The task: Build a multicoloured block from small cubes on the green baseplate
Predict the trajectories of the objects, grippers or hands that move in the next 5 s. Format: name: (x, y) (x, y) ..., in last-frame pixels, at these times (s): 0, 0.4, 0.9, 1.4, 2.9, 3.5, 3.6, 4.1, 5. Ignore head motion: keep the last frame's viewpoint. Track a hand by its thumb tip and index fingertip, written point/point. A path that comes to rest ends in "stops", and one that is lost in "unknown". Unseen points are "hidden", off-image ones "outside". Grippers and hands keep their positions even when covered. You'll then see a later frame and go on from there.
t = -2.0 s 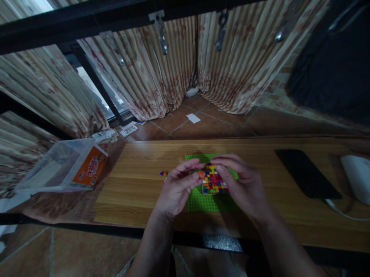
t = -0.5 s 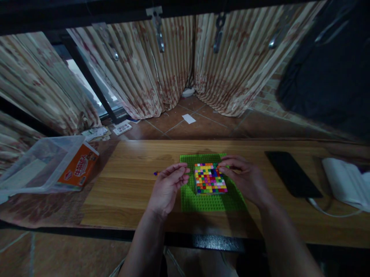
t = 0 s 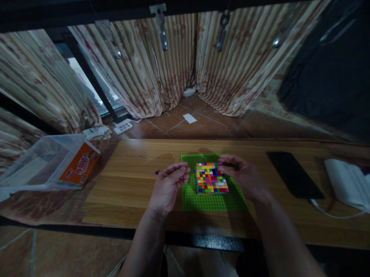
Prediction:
small red-orange cube: hidden hidden hidden hidden hidden (233, 163) (229, 165) (220, 167) hidden
left hand: (189, 168)/(187, 166) (189, 168)/(187, 166) (176, 164)/(173, 162) (155, 177)/(158, 170) (200, 176)/(201, 177) (191, 167)/(190, 170) (191, 166)/(189, 170) (193, 169)/(188, 169) (194, 170)/(192, 170)
right hand: (217, 166)/(219, 160) (217, 166)/(218, 161) (222, 163)/(221, 158) (234, 160)/(236, 158) (204, 179)/(193, 175) (230, 165)/(231, 163) (228, 167)/(229, 165) (221, 167)/(220, 165) (219, 162)/(217, 164)

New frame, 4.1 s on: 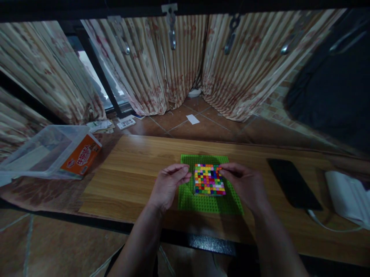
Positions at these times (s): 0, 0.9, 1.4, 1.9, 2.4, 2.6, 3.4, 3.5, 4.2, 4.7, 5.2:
small purple cube: hidden hidden hidden (194, 172) (196, 174) (198, 175) (210, 170) (214, 169) hidden hidden hidden
left hand: (192, 169)/(187, 168) (193, 170)/(190, 170) (195, 173)/(193, 169) (196, 174)/(196, 170) (200, 177)/(198, 173) (201, 179)/(200, 175) (197, 172)/(197, 171) (191, 170)/(192, 168) (196, 175)/(197, 173) stops
right hand: (220, 169)/(219, 167) (218, 164)/(216, 166) (219, 164)/(216, 165) (202, 177)/(198, 173) (201, 177)/(196, 175) (201, 177)/(197, 176) (212, 173)/(212, 172) (216, 171)/(217, 170) (209, 172)/(209, 172) (207, 171)/(210, 163) (204, 171)/(208, 166)

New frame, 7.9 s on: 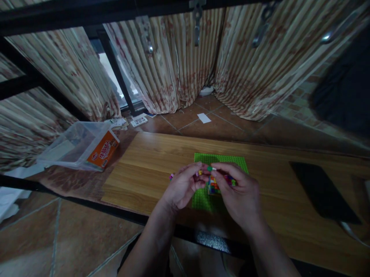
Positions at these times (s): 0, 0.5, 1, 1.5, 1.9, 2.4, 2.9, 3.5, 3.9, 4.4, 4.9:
small white cube: (214, 169) (210, 173) (227, 167) (240, 167) (228, 171) hidden hidden hidden hidden hidden hidden
small green cube: (209, 168) hidden hidden hidden hidden hidden hidden hidden (212, 173) (212, 172) (223, 168)
left hand: (205, 165)/(208, 169) (213, 170)/(208, 179) (209, 169)/(204, 174) (207, 169)/(204, 174) (207, 168)/(202, 174) (207, 167)/(202, 174) (212, 170)/(205, 177) (213, 170)/(206, 178) (215, 172)/(210, 180) (215, 172)/(210, 179) (209, 166)/(209, 172)
right hand: (215, 172)/(209, 168) (211, 175)/(203, 173) (225, 171)/(221, 165) (242, 168)/(238, 167) (228, 171)/(228, 170) (225, 169)/(227, 163) (224, 170)/(226, 164) (227, 170)/(224, 166) (213, 177)/(209, 172) (214, 177)/(210, 173) (226, 171)/(224, 169)

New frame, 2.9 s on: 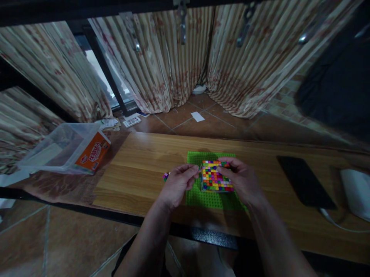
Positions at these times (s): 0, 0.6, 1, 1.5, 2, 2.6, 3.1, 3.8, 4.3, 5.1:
small green cube: hidden hidden (204, 170) (203, 169) (214, 165) hidden hidden hidden hidden hidden
small yellow cube: hidden hidden hidden hidden hidden hidden hidden (192, 171) (197, 171) (229, 163)
left hand: (203, 167)/(198, 174) (204, 167)/(198, 175) (206, 169)/(201, 177) (206, 169)/(201, 176) (200, 163)/(201, 169) (192, 167)/(195, 162) (194, 167)/(196, 163) (193, 166)/(197, 161) (197, 170)/(201, 160) (192, 165)/(195, 162)
right hand: (216, 167)/(217, 161) (218, 167)/(215, 163) (204, 174)/(201, 169) (205, 174)/(202, 170) (216, 168)/(215, 166) (213, 168)/(213, 167) (212, 167)/(213, 164) (212, 167)/(214, 161) (204, 172)/(198, 167) (230, 164)/(229, 165)

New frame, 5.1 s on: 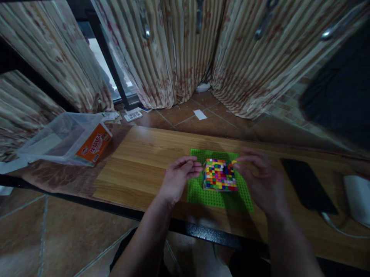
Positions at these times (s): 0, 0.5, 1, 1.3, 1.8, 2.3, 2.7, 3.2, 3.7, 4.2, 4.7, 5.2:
small yellow cube: (234, 162) (225, 166) hidden hidden hidden hidden hidden hidden hidden hidden hidden hidden
small pink cube: hidden hidden hidden hidden hidden (193, 167) (200, 169) (229, 161) (228, 168) hidden hidden hidden
left hand: (196, 162)/(199, 160) (198, 165)/(197, 161) (198, 164)/(197, 161) (196, 165)/(197, 161) (197, 166)/(199, 161) (194, 155)/(201, 157) (194, 154)/(209, 156) (199, 158)/(207, 156) (202, 163)/(202, 163) stops
right hand: (235, 164)/(234, 164) (226, 167)/(226, 166) (228, 165)/(229, 164) (226, 161)/(225, 161) (222, 162)/(222, 160) (230, 160)/(226, 158) (202, 172)/(200, 166) (226, 162)/(227, 162) (227, 168)/(228, 168) (227, 167)/(228, 166) (233, 166)/(233, 163) (238, 162)/(238, 161)

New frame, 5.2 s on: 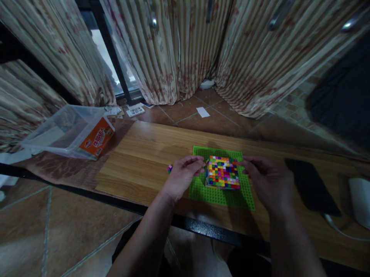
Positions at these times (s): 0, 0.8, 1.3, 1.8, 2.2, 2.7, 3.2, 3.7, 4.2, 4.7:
small white cube: (176, 166) (176, 166) (176, 166) (176, 166) (176, 166) (181, 165) (197, 158) (226, 157) (254, 157) (239, 165)
small magenta cube: hidden hidden (171, 168) (171, 168) (175, 166) (176, 163) (184, 163) (193, 163) (207, 163) (206, 163)
left hand: (204, 162)/(206, 161) (202, 161)/(204, 160) (180, 158)/(181, 157) unknown
right hand: (242, 160)/(242, 159) (228, 159)/(227, 157) (234, 157)/(230, 156) (240, 156)/(238, 156) (239, 156)/(237, 156) (241, 155)/(238, 156) (233, 161)/(228, 157) (216, 174)/(204, 166) (246, 161)/(245, 158) (235, 166)/(234, 165)

